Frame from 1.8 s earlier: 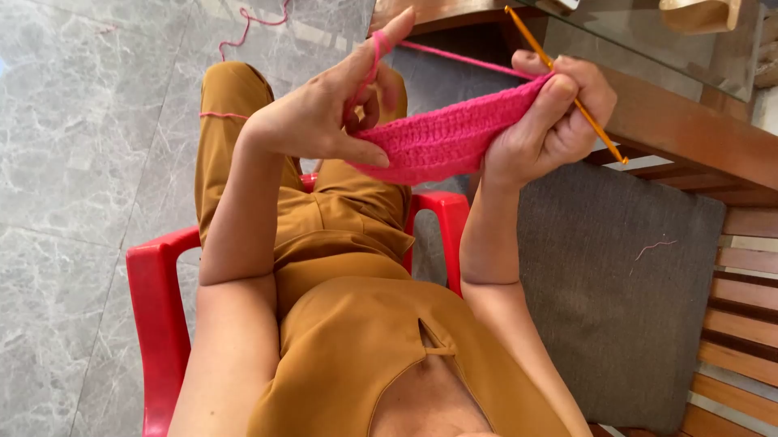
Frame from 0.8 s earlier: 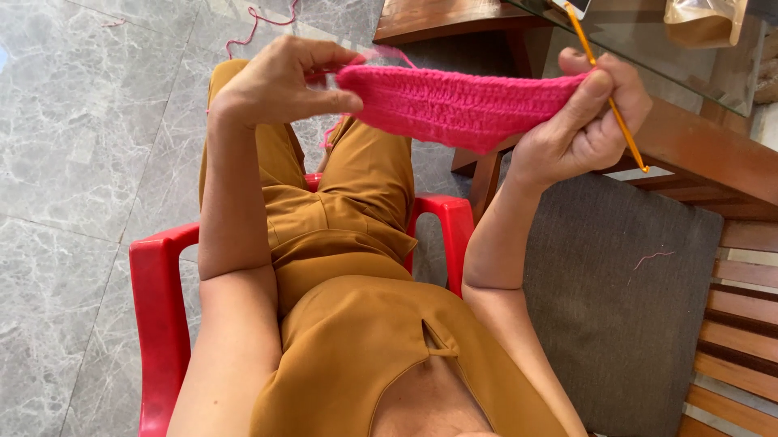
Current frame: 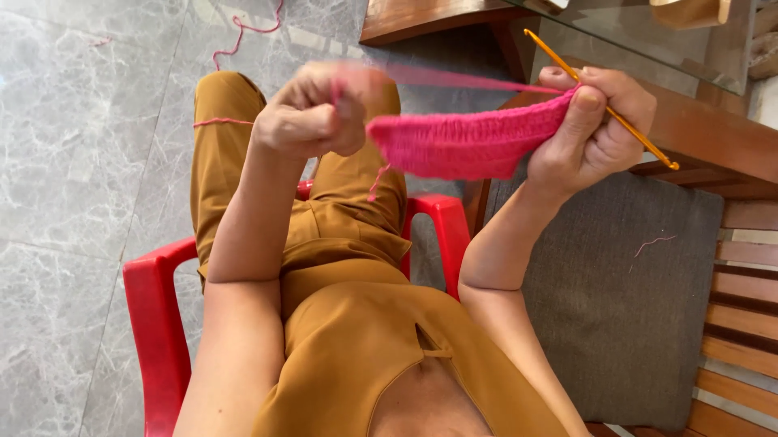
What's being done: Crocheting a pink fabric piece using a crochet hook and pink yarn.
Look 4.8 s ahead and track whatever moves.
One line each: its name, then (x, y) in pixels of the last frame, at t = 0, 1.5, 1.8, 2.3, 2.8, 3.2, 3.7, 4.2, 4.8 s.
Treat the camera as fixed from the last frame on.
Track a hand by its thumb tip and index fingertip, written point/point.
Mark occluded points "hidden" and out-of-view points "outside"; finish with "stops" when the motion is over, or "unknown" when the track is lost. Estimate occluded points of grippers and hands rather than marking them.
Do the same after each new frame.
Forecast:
orange crochet hook: (601, 101) (491, 115) (492, 122) (479, 143) (489, 133) (487, 162) (543, 168) (507, 144) (492, 179)
pink crocheted fabric piece: (468, 143) (422, 166) (422, 161) (402, 167) (400, 164) (419, 191) (389, 183) (400, 178) (417, 204)
left hand: (341, 118)/(360, 113) (455, 126)/outside (438, 104)/(439, 47) (430, 118)/outside (449, 135)/(415, 31) (452, 139)/(445, 50) (432, 157)/(438, 68) (437, 151)/(440, 103) (448, 172)/(397, 139)
right hand: (594, 93)/(590, 81) (492, 116)/(489, 103) (485, 119)/(491, 102) (475, 136)/(477, 125) (493, 140)/(485, 122) (476, 169)/(482, 149) (558, 177)/(533, 164) (526, 140)/(505, 141) (479, 195)/(495, 186)

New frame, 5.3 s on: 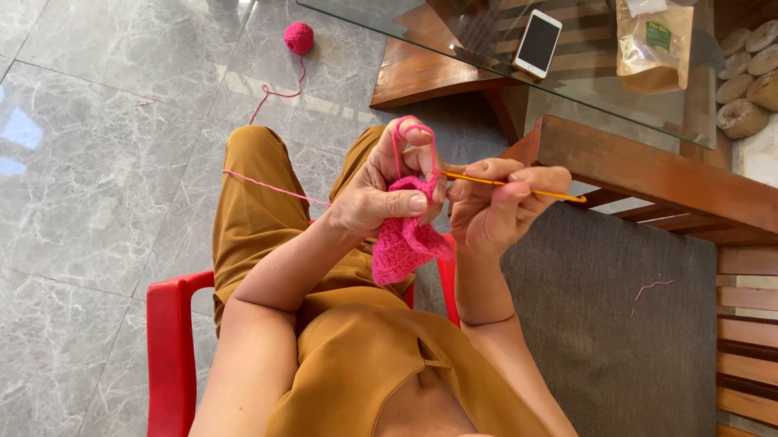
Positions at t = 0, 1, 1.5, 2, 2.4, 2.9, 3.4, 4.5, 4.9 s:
orange crochet hook: (511, 186) (530, 175) (469, 155) (484, 160) (513, 162) (518, 154) (531, 197) (520, 197) (495, 175)
pink crocheted fabric piece: (406, 235) (390, 199) (403, 178) (407, 174) (428, 215) (402, 182) (399, 184) (394, 185) (413, 193)
left hand: (427, 203)/(420, 131) (421, 179)/(397, 166) (449, 162)/(396, 78) (445, 163)/(431, 98) (462, 186)/(462, 104) (442, 185)/(447, 123) (435, 178)/(445, 130) (425, 190)/(445, 142) (452, 193)/(454, 150)
right hand: (526, 190)/(522, 181) (536, 167)/(537, 173) (483, 150)/(473, 152) (478, 151)/(484, 160) (535, 166)/(526, 162) (530, 153)/(521, 148) (512, 191)/(513, 190) (519, 191)/(520, 195) (506, 172)/(506, 173)

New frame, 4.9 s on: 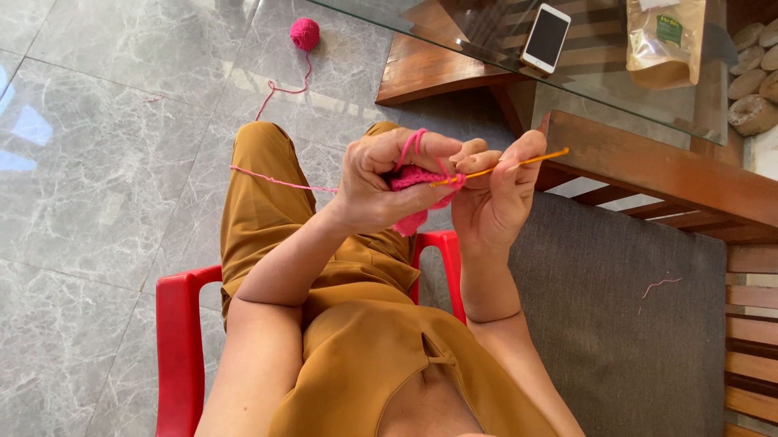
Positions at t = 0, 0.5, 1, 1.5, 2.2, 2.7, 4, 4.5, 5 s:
orange crochet hook: (498, 169) (504, 190) (502, 194) (502, 188) (543, 214) (535, 199) (544, 211) (546, 228) (546, 199)
pink crocheted fabric piece: (416, 187) (438, 195) (438, 196) (421, 216) (391, 218) (391, 223) (405, 220) (400, 220) (408, 222)
left hand: (455, 187)/(457, 143) (459, 208)/(434, 193) (474, 175)/(402, 74) (467, 182)/(419, 56) (446, 203)/(425, 69) (442, 203)/(438, 74) (450, 193)/(436, 87) (444, 202)/(467, 123) (450, 210)/(474, 143)
right hand: (510, 166)/(510, 167) (497, 194)/(511, 198) (499, 199)/(503, 208) (507, 197)/(514, 196) (532, 216)/(542, 209) (537, 199)/(532, 193) (549, 215)/(546, 203) (537, 228)/(547, 221) (563, 204)/(556, 195)

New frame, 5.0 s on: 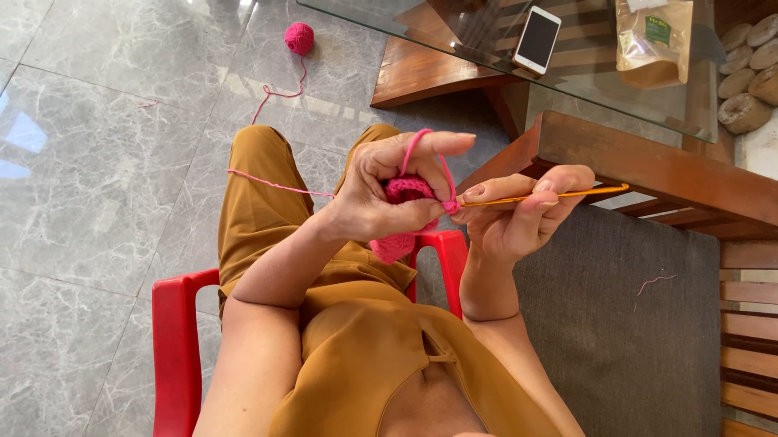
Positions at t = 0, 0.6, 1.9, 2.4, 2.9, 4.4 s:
orange crochet hook: (540, 197) (493, 196) (519, 211) (527, 216) (527, 227) (523, 119)
pink crocheted fabric piece: (404, 221) (408, 189) (404, 217) (375, 230) (373, 232) (446, 190)
left hand: (445, 209)/(466, 142) (458, 200)/(447, 119) (440, 188)/(429, 107) (421, 229)/(457, 187) (421, 223)/(449, 195) (430, 155)/(452, 152)
right hand: (555, 201)/(549, 193) (503, 200)/(517, 191) (525, 222)/(533, 214) (528, 225)/(533, 212) (520, 240)/(524, 225) (537, 110)/(532, 114)

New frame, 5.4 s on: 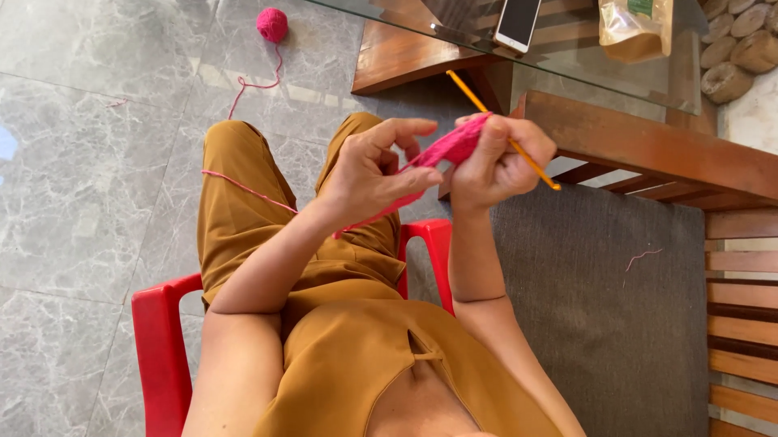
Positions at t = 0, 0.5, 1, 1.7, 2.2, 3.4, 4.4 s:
orange crochet hook: (503, 131) (565, 154) (559, 185) (522, 172) (485, 149) (477, 168) (492, 145)
pink crocheted fabric piece: (432, 158) (483, 177) (472, 200) (439, 164) (393, 177) (380, 207) (366, 214)
left hand: (438, 179)/(432, 133) (387, 114)/(360, 42) (445, 129)/(405, 62) (409, 166)/(428, 79) (418, 154)/(385, 41) (420, 168)/(354, 48) (411, 186)/(412, 84)
right hand: (500, 117)/(478, 129) (574, 147)/(540, 153) (568, 184)/(565, 189) (522, 170)/(507, 181) (494, 151)/(496, 153) (473, 164)/(471, 165) (500, 139)/(493, 143)

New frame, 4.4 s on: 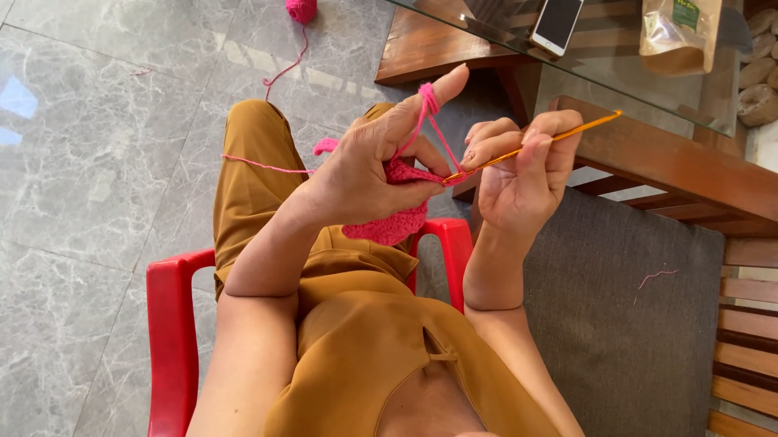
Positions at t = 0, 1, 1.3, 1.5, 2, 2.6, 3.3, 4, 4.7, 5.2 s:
orange crochet hook: (530, 147) (486, 181) (527, 208) (548, 211) (516, 181) (492, 193) (555, 197) (551, 227) (506, 194) (451, 172)
pink crocheted fabric piece: (391, 206) (432, 191) (417, 209) (414, 211) (426, 214) (434, 207) (423, 212) (398, 229) (421, 198) (393, 170)
left hand: (439, 182)/(455, 75) (460, 153)/(463, 101) (456, 174)/(459, 73) (458, 179)/(468, 93) (459, 186)/(478, 132) (470, 174)/(465, 108) (469, 198)/(472, 100) (436, 194)/(480, 162) (462, 182)/(470, 119) (430, 157)/(423, 44)
right hand: (540, 141)/(530, 144) (479, 190)/(492, 193) (530, 216)/(533, 204) (555, 213)/(551, 203) (534, 182)/(535, 177) (483, 198)/(493, 197) (572, 208)/(562, 198) (535, 230)/(536, 216) (500, 205)/(535, 202) (435, 195)/(445, 181)

